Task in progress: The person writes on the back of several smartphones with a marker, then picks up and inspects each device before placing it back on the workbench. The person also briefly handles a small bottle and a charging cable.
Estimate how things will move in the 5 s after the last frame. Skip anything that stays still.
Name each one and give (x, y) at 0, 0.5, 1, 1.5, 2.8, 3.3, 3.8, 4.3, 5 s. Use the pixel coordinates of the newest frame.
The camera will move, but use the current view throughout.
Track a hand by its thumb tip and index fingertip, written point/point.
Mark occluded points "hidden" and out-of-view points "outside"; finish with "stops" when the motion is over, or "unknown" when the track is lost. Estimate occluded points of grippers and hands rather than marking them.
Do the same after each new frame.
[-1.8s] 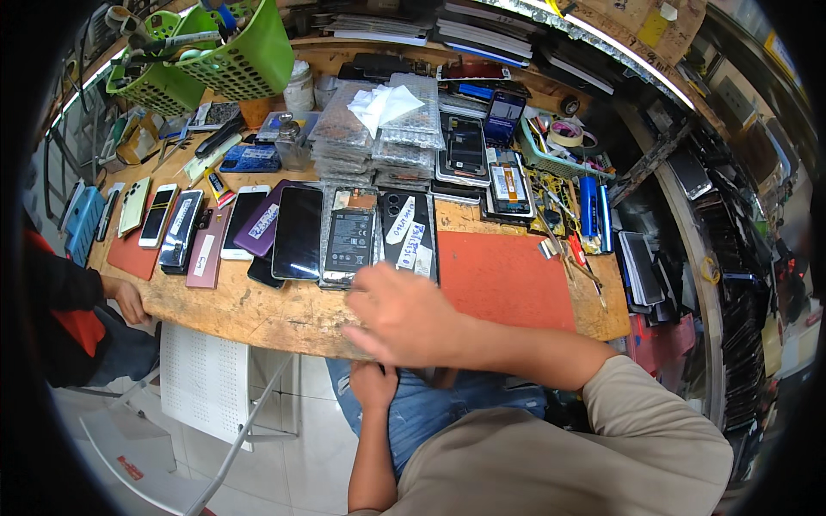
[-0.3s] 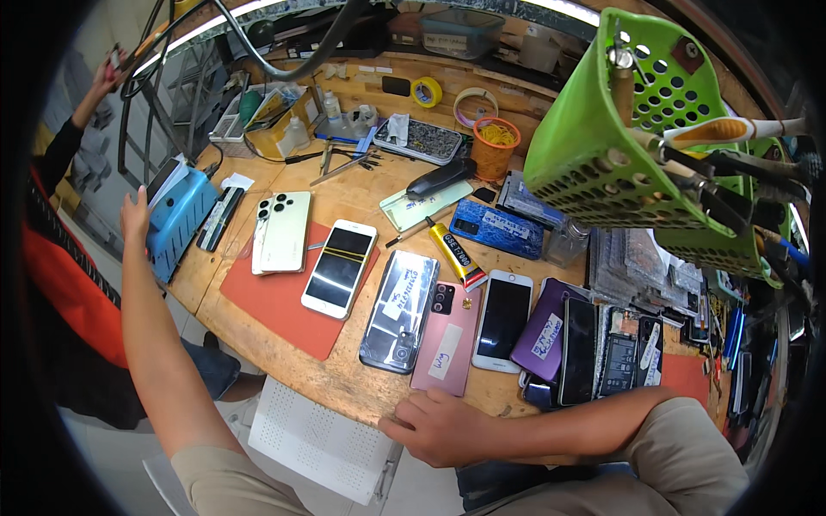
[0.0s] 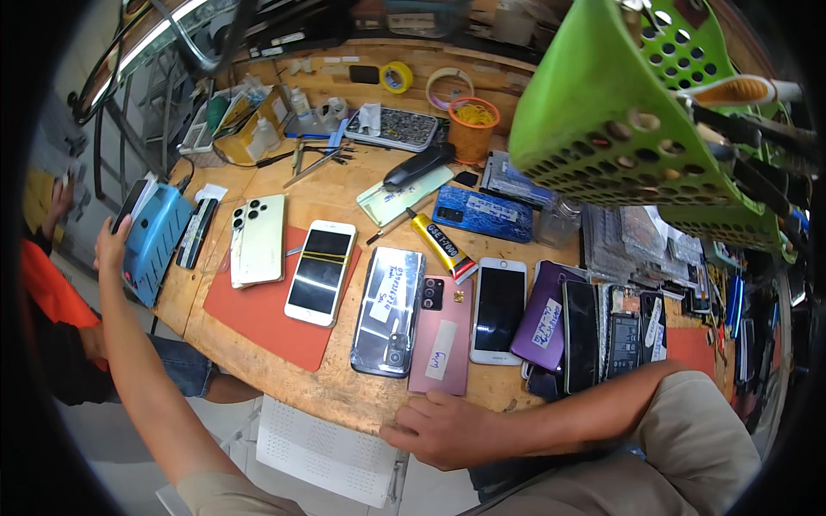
white smartphone with blue handwriting: (129, 204) (85, 209) (187, 466) (678, 374) (659, 383) (689, 385) stops
small metal razor blade: hidden hidden hidden hidden hidden (708, 374) (680, 403) (675, 412) (666, 429)
left hand: (124, 216)/(106, 225) (101, 202)/(99, 218) (182, 490)/(203, 419) (685, 406)/(681, 363) (808, 217)/(810, 215) (712, 361)/(709, 359) (680, 403)/(676, 399) (672, 413)/(670, 412) (662, 428)/(660, 427)
right hand: (419, 446)/(391, 432) (400, 447)/(380, 430) (404, 444)/(405, 432) (689, 365)/(683, 363) (668, 381)/(673, 370) (695, 378)/(697, 366) (684, 400)/(678, 402) (679, 412)/(675, 412) (671, 430)/(672, 425)

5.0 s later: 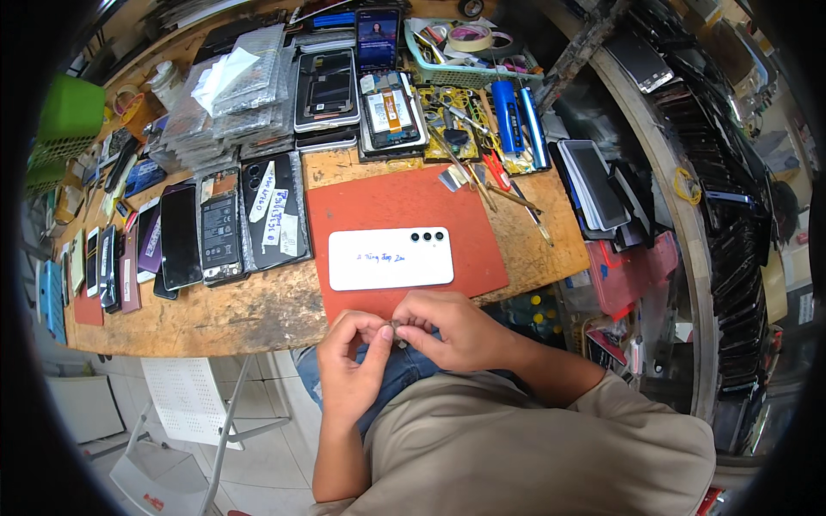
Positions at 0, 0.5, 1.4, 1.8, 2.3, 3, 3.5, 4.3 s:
small metal razor blade: (394, 332) (459, 271) (417, 226) stops
left hand: (388, 330)/(384, 329) (337, 308)/(342, 317) (403, 301)/(364, 221) (407, 303)/(362, 222) (410, 304)/(363, 227) (410, 304)/(366, 228) (411, 303)/(366, 229) (349, 310)/(322, 269)
right hand: (402, 333)/(403, 325) (466, 284)/(465, 277) (433, 232)/(432, 224) (427, 234)/(427, 226) (430, 241)/(434, 234) (434, 240)/(440, 237) (430, 236)/(437, 234) (435, 234)/(439, 232)

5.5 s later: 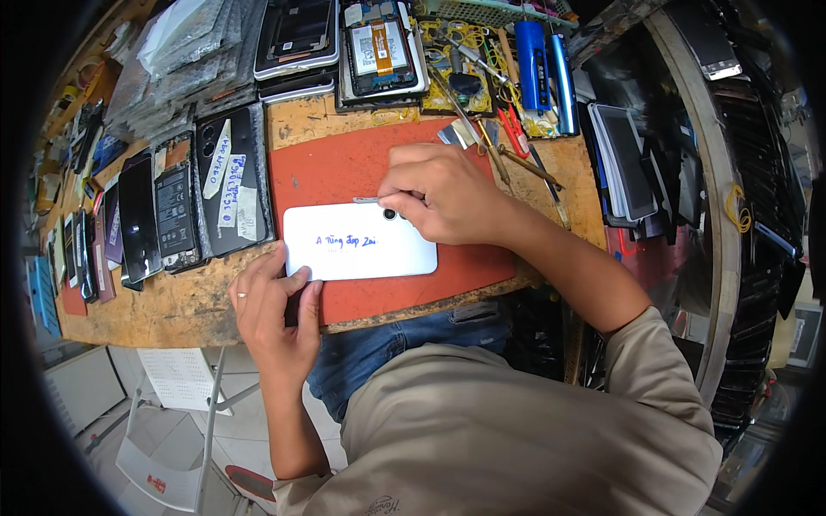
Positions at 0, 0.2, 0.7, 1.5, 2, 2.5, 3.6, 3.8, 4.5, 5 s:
small metal razor blade: (368, 200) (347, 199) (333, 197) (333, 190) (342, 186) (350, 184) (337, 194) (348, 186) (331, 203) (331, 203)
left hand: (310, 287)/(300, 279) (310, 287)/(300, 279) (310, 285)/(301, 277) (294, 277)/(289, 267) (306, 274)/(301, 267) (312, 274)/(305, 268) (311, 280)/(304, 271) (319, 277)/(309, 269) (264, 292)/(251, 282) (70, 212)/(66, 205)
right hand: (391, 204)/(393, 203) (373, 203)/(375, 202) (354, 200)/(356, 197) (347, 176)/(348, 175) (362, 187)/(365, 182) (370, 188)/(374, 185) (356, 197)/(354, 188) (366, 193)/(367, 186) (337, 217)/(331, 200) (189, 337)/(147, 328)

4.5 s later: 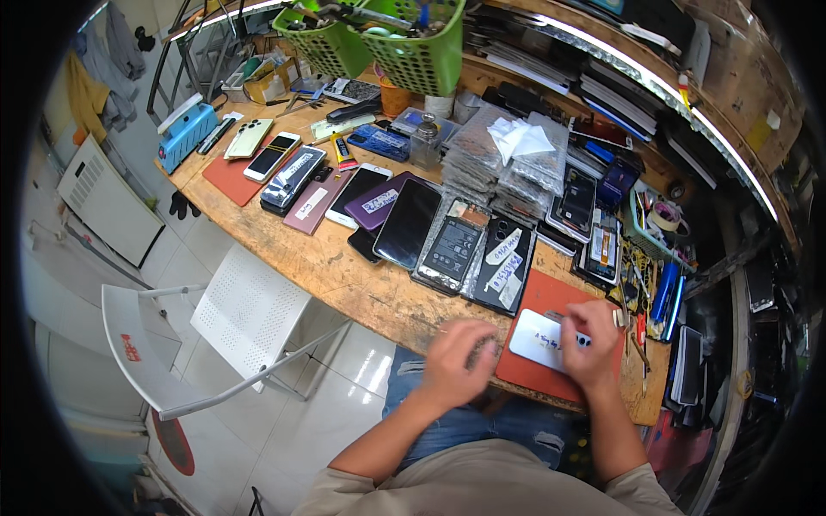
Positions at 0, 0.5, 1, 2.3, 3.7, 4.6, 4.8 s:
small clear needle-tip bottle: hidden (290, 71) (304, 72) (216, 148) (475, 356) (523, 354) (522, 354)
left hand: (487, 338)/(487, 327) (312, 137)/(307, 127) (312, 86)/(309, 73) (201, 146)/(198, 133) (458, 361)/(439, 328) (495, 366)/(500, 339) (495, 367)/(499, 340)
right hand: (554, 325)/(560, 314) (343, 320)/(313, 281) (333, 323)/(293, 284) (333, 290)/(339, 273) (605, 190)/(613, 182) (610, 174)/(613, 180) (613, 172)/(612, 183)

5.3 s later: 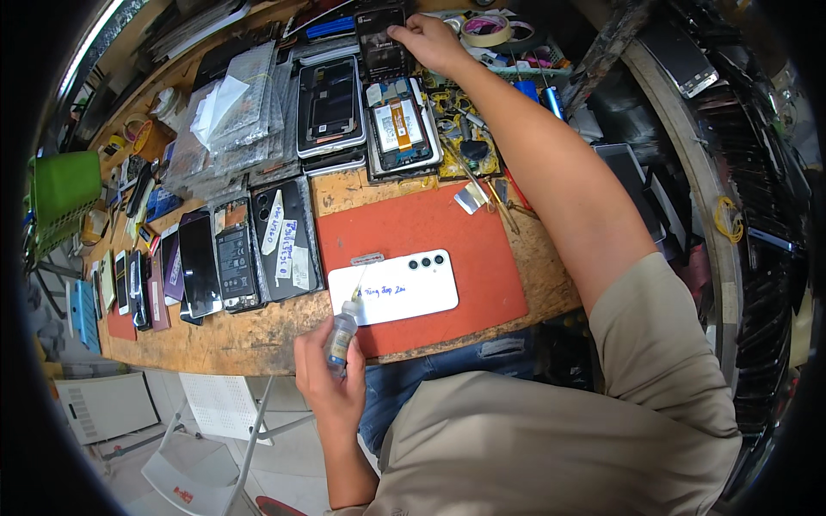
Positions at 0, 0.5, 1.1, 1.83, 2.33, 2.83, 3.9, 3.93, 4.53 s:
small clear needle-tip bottle: (342, 338) (341, 339) (278, 291) (316, 184) stops
left hand: (349, 342)/(330, 321) (350, 345)/(329, 322) (283, 298)/(255, 289) (319, 220)/(290, 196) (292, 323)/(288, 319) (297, 324)/(296, 319) (305, 327)/(304, 325) stops
right hand: (387, 34)/(402, 34) (395, 37)/(403, 33) (393, 44)/(401, 38) (396, 42)/(404, 36) (409, 38)/(411, 31) (401, 48)/(408, 39) (393, 47)/(403, 43) (393, 44)/(403, 43) (394, 38)/(405, 43)

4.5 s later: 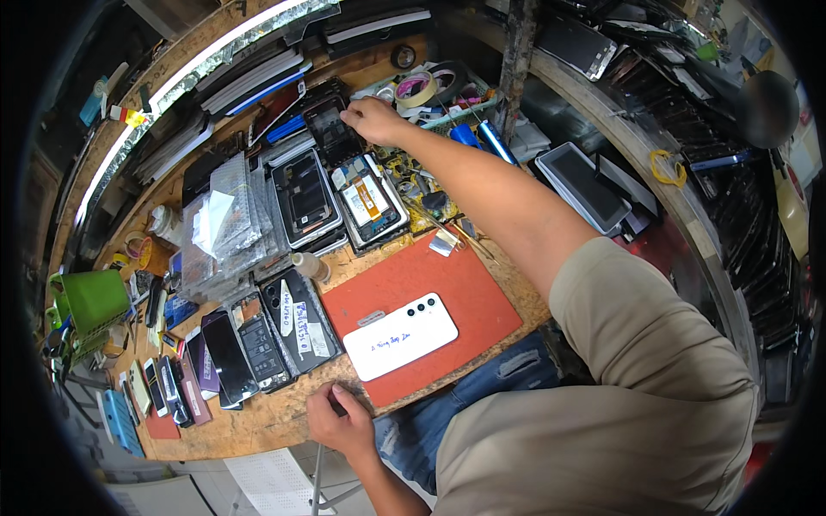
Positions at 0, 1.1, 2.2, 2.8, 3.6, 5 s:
black smartphone with lit screen: (333, 132) (360, 102) (409, 166) (395, 167) (144, 469) outside
left hand: (336, 389)/(333, 387) (334, 385)/(332, 385) (325, 389)/(325, 390) (356, 394)/(356, 397) outside outside
right hand: (341, 121)/(352, 122) (380, 86)/(374, 92) (404, 202)/(387, 168) (426, 177)/(409, 170) (184, 462)/(183, 440) outside

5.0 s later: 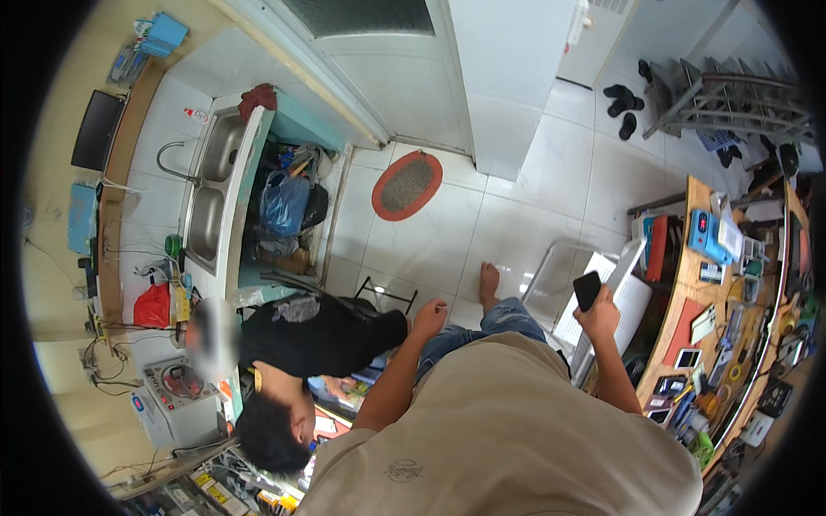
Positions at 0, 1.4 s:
black smartphone with lit screen: (587, 290) (297, 160)
left hand: (446, 308)/(443, 304) (290, 229)/(294, 229)
right hand: (578, 310)/(601, 289) (298, 169)/(295, 161)

